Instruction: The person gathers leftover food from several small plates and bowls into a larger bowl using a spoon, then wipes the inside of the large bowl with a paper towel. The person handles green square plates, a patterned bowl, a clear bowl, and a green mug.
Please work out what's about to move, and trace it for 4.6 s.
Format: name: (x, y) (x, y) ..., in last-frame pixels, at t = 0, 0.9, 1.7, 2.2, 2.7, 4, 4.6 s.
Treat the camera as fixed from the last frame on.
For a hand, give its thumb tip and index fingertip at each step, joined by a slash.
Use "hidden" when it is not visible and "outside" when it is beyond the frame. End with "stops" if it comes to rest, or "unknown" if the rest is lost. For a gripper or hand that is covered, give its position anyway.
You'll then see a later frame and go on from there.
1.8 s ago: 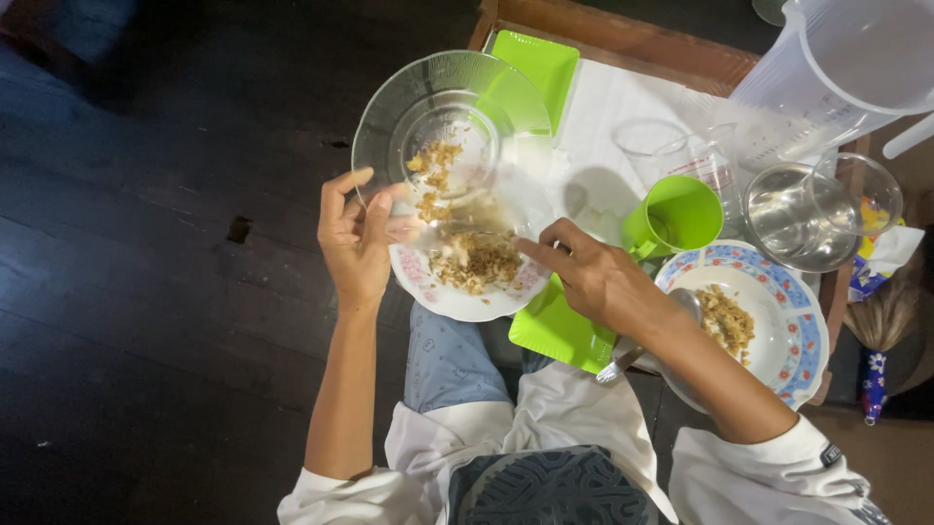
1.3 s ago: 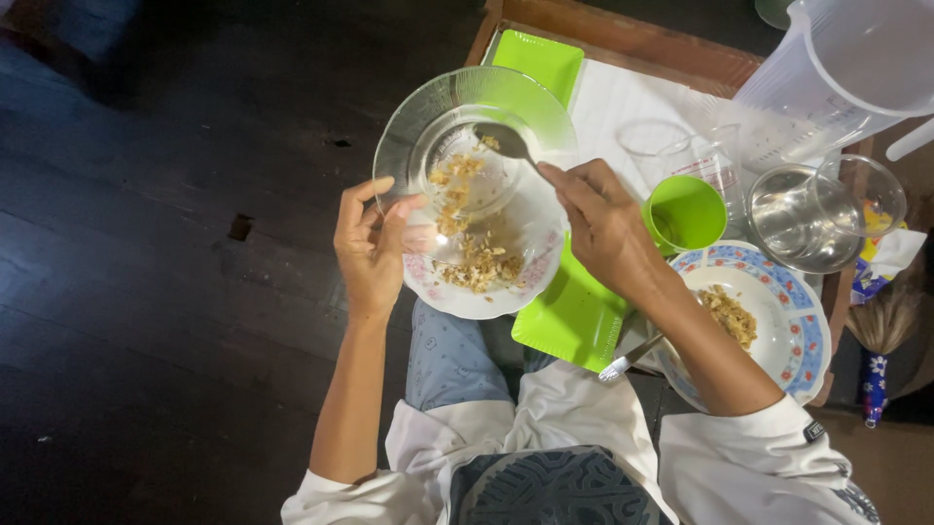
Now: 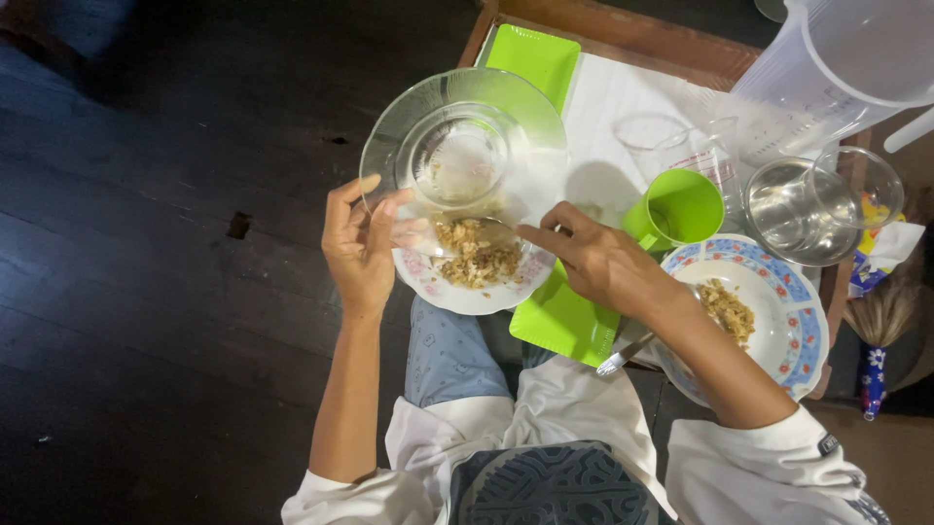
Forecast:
metal spoon: (511, 232) (501, 187) (515, 203) (512, 235) (523, 235) (488, 224) (525, 258)
right hand: (564, 249)/(521, 234) (549, 218)/(519, 200) (565, 232)/(531, 215) (564, 262)/(529, 246) (574, 261)/(538, 246) (534, 256)/(505, 242) (574, 273)/(535, 261)

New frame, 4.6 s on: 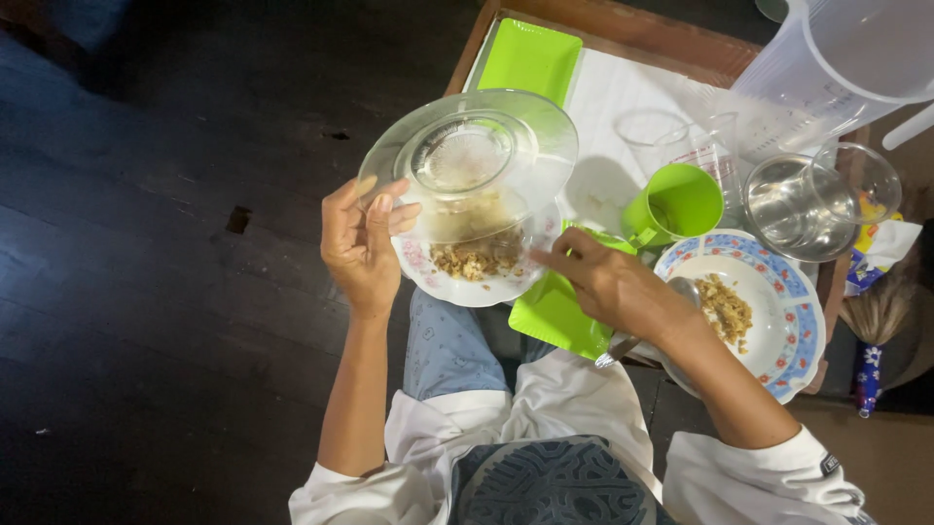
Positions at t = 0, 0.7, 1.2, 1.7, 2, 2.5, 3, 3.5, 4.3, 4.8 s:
clear glass plate: (466, 162) (480, 171) (482, 171) (478, 171) (478, 170) (462, 163) (441, 150) (448, 173) (463, 214) (462, 207)
metal spoon: (524, 251) (522, 179) (532, 170) (514, 210) (511, 220) (523, 237) (537, 226) (538, 229) hidden hidden
left hand: (382, 199)/(371, 181) (393, 203)/(384, 183) (397, 202)/(386, 182) (392, 203)/(382, 185) (391, 203)/(382, 183) (377, 199)/(367, 181) (357, 198)/(342, 180) (356, 190)/(343, 182) (371, 195)/(367, 188) (365, 192)/(359, 189)
right hand: (573, 266)/(534, 254) (577, 213)/(539, 198) (592, 208)/(548, 186) (571, 235)/(531, 219) (565, 245)/(528, 226) (582, 264)/(539, 248) (585, 252)/(552, 236) (569, 243)/(551, 231) (573, 228)/(550, 225) (562, 251)/(569, 268)

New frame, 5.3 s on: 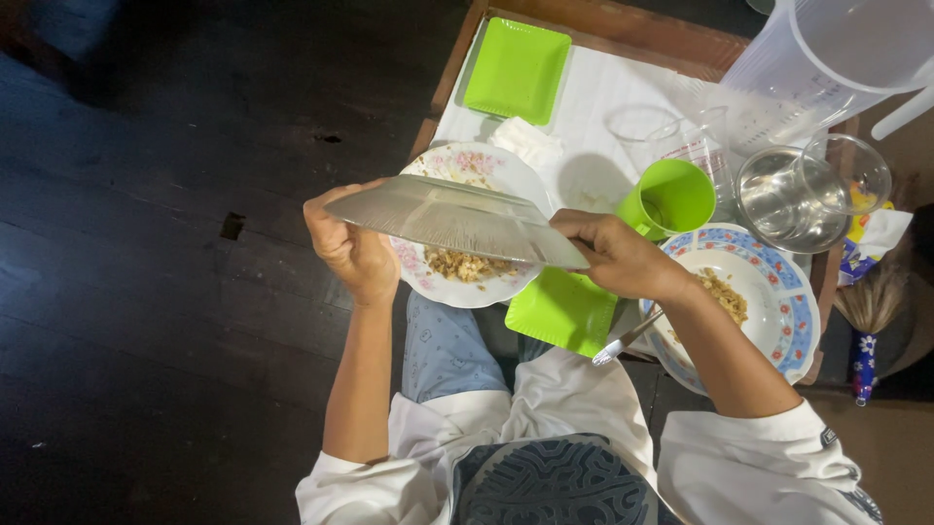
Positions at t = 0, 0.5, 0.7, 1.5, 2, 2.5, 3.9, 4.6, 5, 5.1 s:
clear glass plate: (457, 217) (432, 228) (407, 163) (479, 120) (548, 78) (585, 92) (604, 103) stops
metal spoon: hidden (524, 210) (546, 204) (612, 231) (699, 256) (700, 244) (705, 243) (725, 252) (766, 273) (774, 286)
left hand: (360, 198)/(358, 200) (338, 204)/(337, 214) (320, 203)/(304, 195) (397, 142)/(390, 122) (486, 75)/(484, 55) (527, 87)/(528, 71) (517, 107)/(506, 95) (507, 97)/(513, 83) (573, 204)/(581, 193) (598, 249)/(603, 239)
right hand: (557, 248)/(534, 256) (566, 226)/(541, 214) (584, 224)/(560, 204) (655, 263)/(634, 236) (742, 295)/(721, 265) (733, 280)/(710, 245) (744, 284)/(723, 252) (769, 294)/(750, 261) (804, 317)/(794, 285) (812, 330)/(801, 298)

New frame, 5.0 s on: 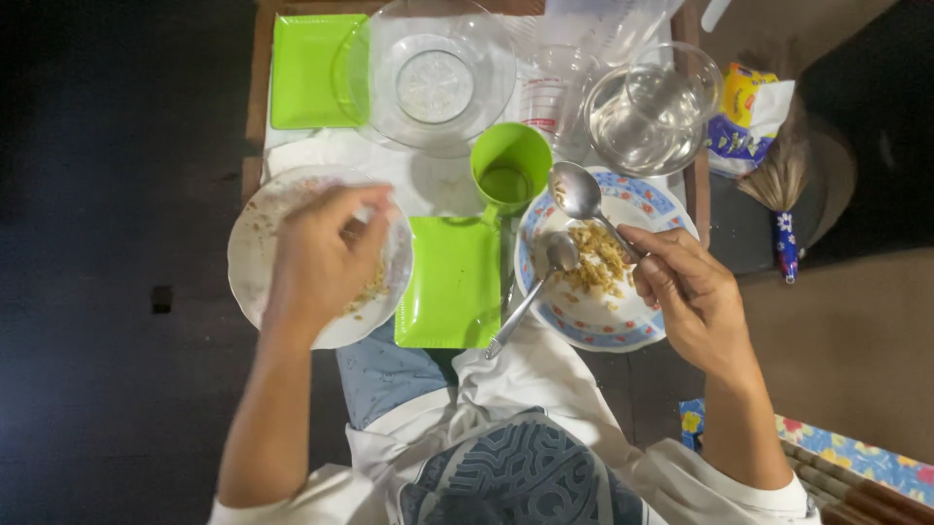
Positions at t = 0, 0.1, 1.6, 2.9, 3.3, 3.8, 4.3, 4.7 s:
metal spoon: (609, 225) (620, 234) (609, 280) (383, 268) (370, 291) (502, 269) (536, 283) (575, 274)
metal spoon: (528, 298) (528, 298) (433, 322) (290, 326) (289, 319) (412, 336) (418, 326) (414, 335)
left hand: (390, 218)/(394, 204) (424, 260)/(431, 245) (403, 381)/(416, 348) (298, 365)/(282, 339) (281, 371)/(288, 336) (405, 382)/(408, 351) (421, 370)/(411, 342) (432, 391)/(375, 348)
right hand: (654, 259)/(635, 230) (665, 269)/(647, 240) (645, 311)/(623, 282) (436, 297)/(397, 274) (436, 323)/(388, 302) (550, 305)/(518, 276) (580, 314)/(553, 285) (617, 309)/(597, 280)

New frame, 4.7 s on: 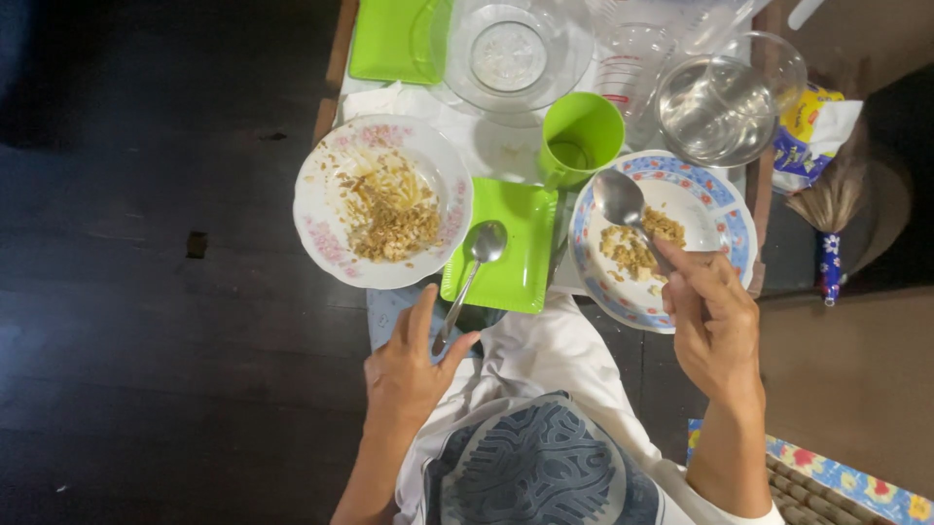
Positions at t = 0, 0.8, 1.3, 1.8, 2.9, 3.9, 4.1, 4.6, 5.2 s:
metal spoon: (644, 236) (748, 239) (750, 244) (777, 257) (427, 148) (393, 121) (392, 158) (388, 174) (390, 186)
blue-rimmed patterned bowl: (663, 241) (663, 241) (662, 238) (662, 300) (345, 184) (302, 110) (291, 107) stops
left hand: (480, 338)/(432, 288) (598, 311)/(562, 267) (601, 272)/(586, 249) (592, 338)/(587, 299) (307, 264)/(293, 229) (276, 199)/(262, 174) (266, 192)/(252, 169) (263, 185)/(249, 162) (269, 189)/(256, 165)
right hand: (681, 275)/(666, 243) (769, 280)/(762, 250) (769, 278)/(764, 251) (799, 308)/(804, 261) (478, 178)/(448, 160) (444, 153)/(412, 138) (441, 170)/(408, 167) (446, 192)/(410, 184) (443, 197)/(409, 188)

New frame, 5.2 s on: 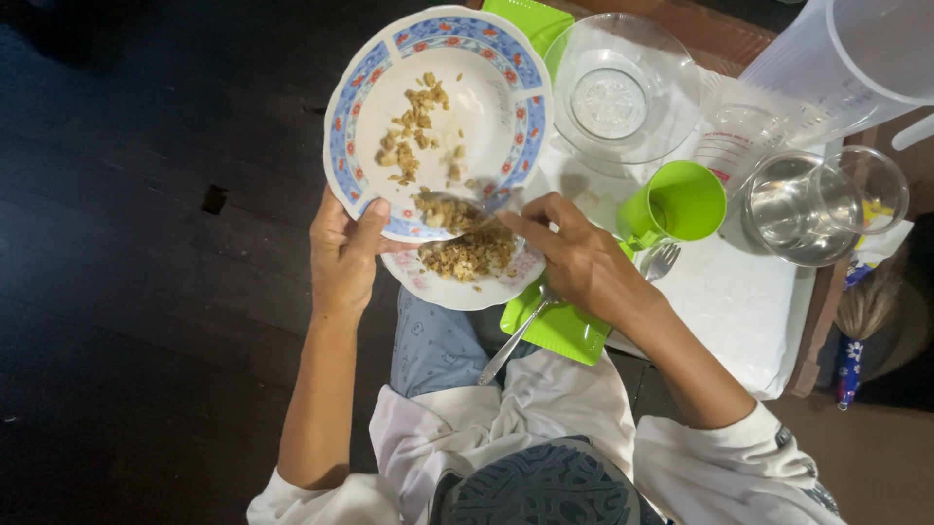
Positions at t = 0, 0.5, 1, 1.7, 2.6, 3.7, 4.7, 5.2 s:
metal spoon: (489, 216) (503, 208) (538, 122) (493, 124) (499, 154) (506, 197) (485, 188) (516, 203)
blue-rimmed patterned bowl: (438, 124) (431, 128) (441, 132) (454, 140) (457, 138) (433, 122) (455, 136) (445, 133)
left hand: (379, 196)/(371, 168) (375, 202)/(365, 180) (383, 205)/(376, 185) (393, 211)/(388, 193) (393, 207)/(388, 187) (372, 196)/(363, 172) (388, 205)/(384, 184) (381, 202)/(376, 181)
right hand: (540, 240)/(507, 222) (558, 237)/(518, 220) (576, 172)/(553, 140) (540, 170)/(508, 153) (551, 194)/(520, 178) (568, 231)/(525, 214) (534, 233)/(507, 204) (578, 239)/(539, 221)

